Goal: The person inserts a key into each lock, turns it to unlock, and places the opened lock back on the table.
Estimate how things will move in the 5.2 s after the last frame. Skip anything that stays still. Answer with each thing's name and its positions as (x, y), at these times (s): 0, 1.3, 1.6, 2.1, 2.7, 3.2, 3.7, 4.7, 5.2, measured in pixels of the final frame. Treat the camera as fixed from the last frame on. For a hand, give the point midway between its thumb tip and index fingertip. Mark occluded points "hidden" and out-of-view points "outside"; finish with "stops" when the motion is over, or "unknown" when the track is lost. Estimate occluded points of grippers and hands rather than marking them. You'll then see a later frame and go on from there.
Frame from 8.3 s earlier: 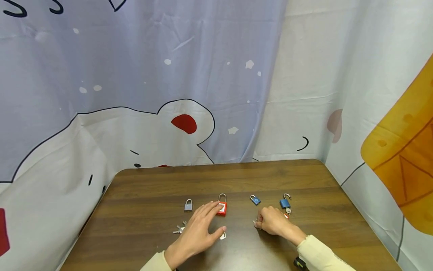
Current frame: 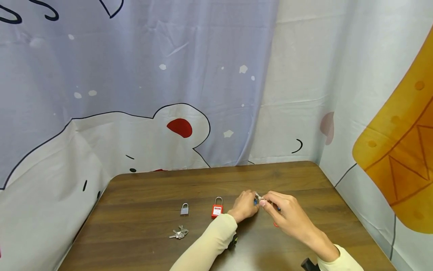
small blue padlock: (256, 201) (256, 199) (255, 199) (247, 192) (243, 187) (230, 184) (221, 182) (212, 184) (214, 186)
small keys on a ring: (260, 198) (260, 199) (259, 197) (254, 194) (250, 189) (243, 188) (238, 189) (226, 195) (226, 196)
left hand: (254, 201) (251, 201) (251, 202) (246, 194) (242, 187) (231, 184) (225, 182) (213, 182) (214, 184)
right hand: (257, 203) (258, 204) (257, 204) (253, 202) (247, 196) (240, 195) (235, 195) (225, 201) (225, 202)

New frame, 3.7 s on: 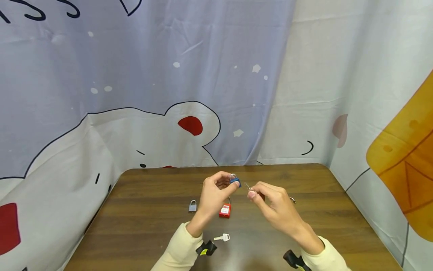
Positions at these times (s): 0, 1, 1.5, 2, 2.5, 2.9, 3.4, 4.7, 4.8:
small blue padlock: (235, 181) (228, 182) (229, 184) (230, 185) (230, 185) (232, 186) (235, 190) stops
small keys on a ring: (249, 188) (237, 194) (237, 194) (237, 196) (238, 196) (239, 197) (241, 198) stops
left hand: (235, 180) (224, 180) (225, 182) (226, 183) (227, 184) (229, 185) (232, 190) stops
right hand: (246, 194) (236, 200) (235, 201) (235, 203) (236, 202) stops

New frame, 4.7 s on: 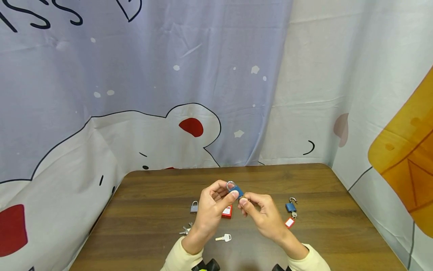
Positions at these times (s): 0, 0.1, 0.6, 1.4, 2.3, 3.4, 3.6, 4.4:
small blue padlock: (237, 190) (237, 191) (237, 191) (237, 192) (236, 199) (235, 207) stops
small keys on a ring: (242, 199) (242, 199) (242, 199) (243, 201) (238, 214) hidden hidden hidden
left hand: (234, 190) (234, 190) (234, 191) (234, 192) (237, 201) (237, 208) (236, 207) (234, 206)

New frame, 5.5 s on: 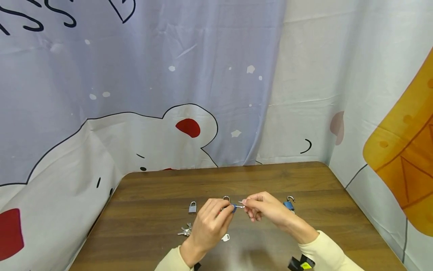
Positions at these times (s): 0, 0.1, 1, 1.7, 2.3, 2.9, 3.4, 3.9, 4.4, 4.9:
small blue padlock: (235, 207) (234, 207) (244, 200) (254, 200) (257, 203) (259, 207) stops
small keys on a ring: hidden hidden (242, 216) (256, 217) (260, 217) hidden hidden (259, 217) stops
left hand: (231, 206) (231, 205) (245, 200) (254, 202) (255, 205) (255, 206) (253, 204) (250, 197) (240, 193) (230, 193)
right hand: (242, 205) (242, 202) (255, 197) (250, 218) (250, 227) (251, 229) (251, 228) (245, 218) (239, 203) (240, 195)

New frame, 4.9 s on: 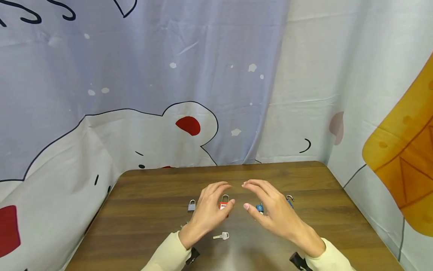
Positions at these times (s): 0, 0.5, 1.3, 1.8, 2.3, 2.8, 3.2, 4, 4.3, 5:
single silver key: (222, 236) (222, 236) (222, 236) (222, 236) (221, 235) (221, 237) (220, 238) (220, 239) (221, 235) (232, 224)
left hand: (230, 192) (218, 194) (210, 199) (209, 201) (210, 203) (209, 205) (209, 206) (209, 206) (208, 206) (212, 199)
right hand: (241, 194) (234, 196) (220, 219) (220, 231) (221, 235) (222, 236) (222, 237) (222, 239) (223, 238) (231, 224)

